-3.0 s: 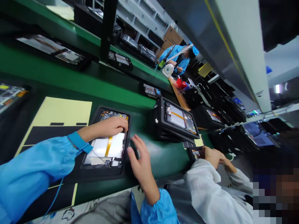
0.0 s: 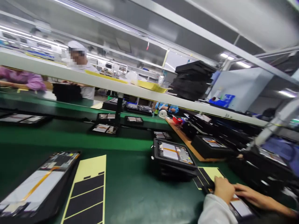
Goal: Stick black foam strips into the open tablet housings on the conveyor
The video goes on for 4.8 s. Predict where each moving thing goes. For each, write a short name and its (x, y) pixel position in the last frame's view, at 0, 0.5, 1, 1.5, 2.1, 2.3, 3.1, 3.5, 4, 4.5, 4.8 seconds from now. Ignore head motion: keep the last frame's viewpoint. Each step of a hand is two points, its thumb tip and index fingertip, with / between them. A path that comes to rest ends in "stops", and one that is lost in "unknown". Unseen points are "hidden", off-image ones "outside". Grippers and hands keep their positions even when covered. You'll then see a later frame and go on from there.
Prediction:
open tablet housing in black tray: (105, 129) (105, 129) (118, 132) (124, 175) (124, 176) (125, 175) (125, 174) (125, 174) (124, 175) (122, 175) (124, 172)

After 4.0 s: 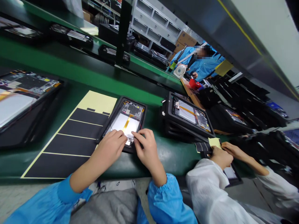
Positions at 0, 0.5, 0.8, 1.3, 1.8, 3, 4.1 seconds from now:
small black foam strip: (91, 110) (91, 110) (91, 110) (91, 108) (92, 108) (142, 131) (132, 141)
left hand: (125, 139)/(125, 143) (123, 143)/(128, 145) (129, 149)/(133, 142) (133, 150)/(135, 144) (131, 150)/(134, 144) (132, 142)/(129, 146) (125, 143)/(127, 141)
right hand: (135, 138)/(130, 135) (139, 144)/(135, 142) (109, 114)/(102, 115) (92, 108)/(90, 110) (94, 107)/(91, 109) (144, 136)/(142, 138) (137, 144)/(135, 145)

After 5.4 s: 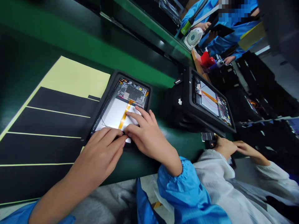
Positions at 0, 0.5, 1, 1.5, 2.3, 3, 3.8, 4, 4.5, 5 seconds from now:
left hand: (122, 142)/(127, 142) (121, 144)/(129, 142) (127, 141)/(127, 142) (132, 139)/(131, 142) (134, 140)/(132, 141) (130, 135)/(133, 142) (133, 136)/(136, 140) (127, 145)/(134, 135) (127, 145)/(132, 143) (118, 148)/(127, 142)
right hand: (130, 132)/(126, 133) (129, 134)/(126, 129) (142, 143)/(140, 144) (141, 132)/(139, 136) (141, 133)/(141, 137) (142, 137)/(142, 138) (138, 123)/(139, 126) (138, 120)/(140, 122) (137, 116)/(139, 118) (142, 141)/(136, 129)

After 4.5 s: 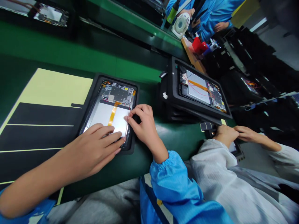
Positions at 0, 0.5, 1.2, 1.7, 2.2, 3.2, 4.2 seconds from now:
open tablet housing in black tray: (111, 113) (112, 112) (112, 115) (114, 116) (112, 115) (120, 114) (114, 114)
small black foam strip: (77, 105) (77, 105) (77, 105) (77, 105) (77, 105) (79, 103) (134, 94)
left hand: (116, 147)/(123, 144) (107, 151)/(117, 144) (116, 142)/(123, 141) (125, 128)/(127, 127) (128, 122)/(128, 122) (137, 122)/(139, 122) (131, 119)/(134, 123)
right hand: (126, 116)/(129, 118) (131, 140)/(123, 130) (126, 153)/(121, 141) (135, 114)/(134, 115) (130, 104)/(131, 106) (75, 102)/(71, 104) (144, 95)/(142, 98)

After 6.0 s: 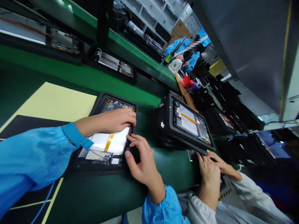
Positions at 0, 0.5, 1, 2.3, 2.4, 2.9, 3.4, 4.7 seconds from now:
small black foam strip: (128, 141) (129, 140) (129, 140) (127, 141) (127, 141) (130, 138) (128, 130) hidden
left hand: (130, 122)/(132, 128) (125, 120)/(131, 126) (131, 122)/(128, 125) (127, 128)/(124, 138) (126, 128)/(124, 137) (127, 122)/(126, 130) (126, 121)/(126, 129) (127, 119)/(127, 127)
right hand: (127, 154)/(129, 150) (127, 154)/(130, 149) (127, 154)/(130, 148) (122, 160)/(127, 152) (122, 160)/(127, 151) (131, 149)/(133, 145) (128, 132)/(128, 132) (121, 143)/(122, 131)

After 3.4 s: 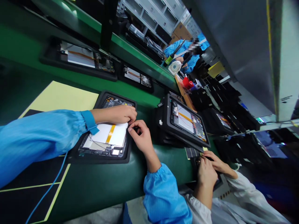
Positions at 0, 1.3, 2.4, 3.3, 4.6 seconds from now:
right hand: (130, 129)/(129, 129) (122, 138)/(124, 128) (132, 134)/(127, 135) stops

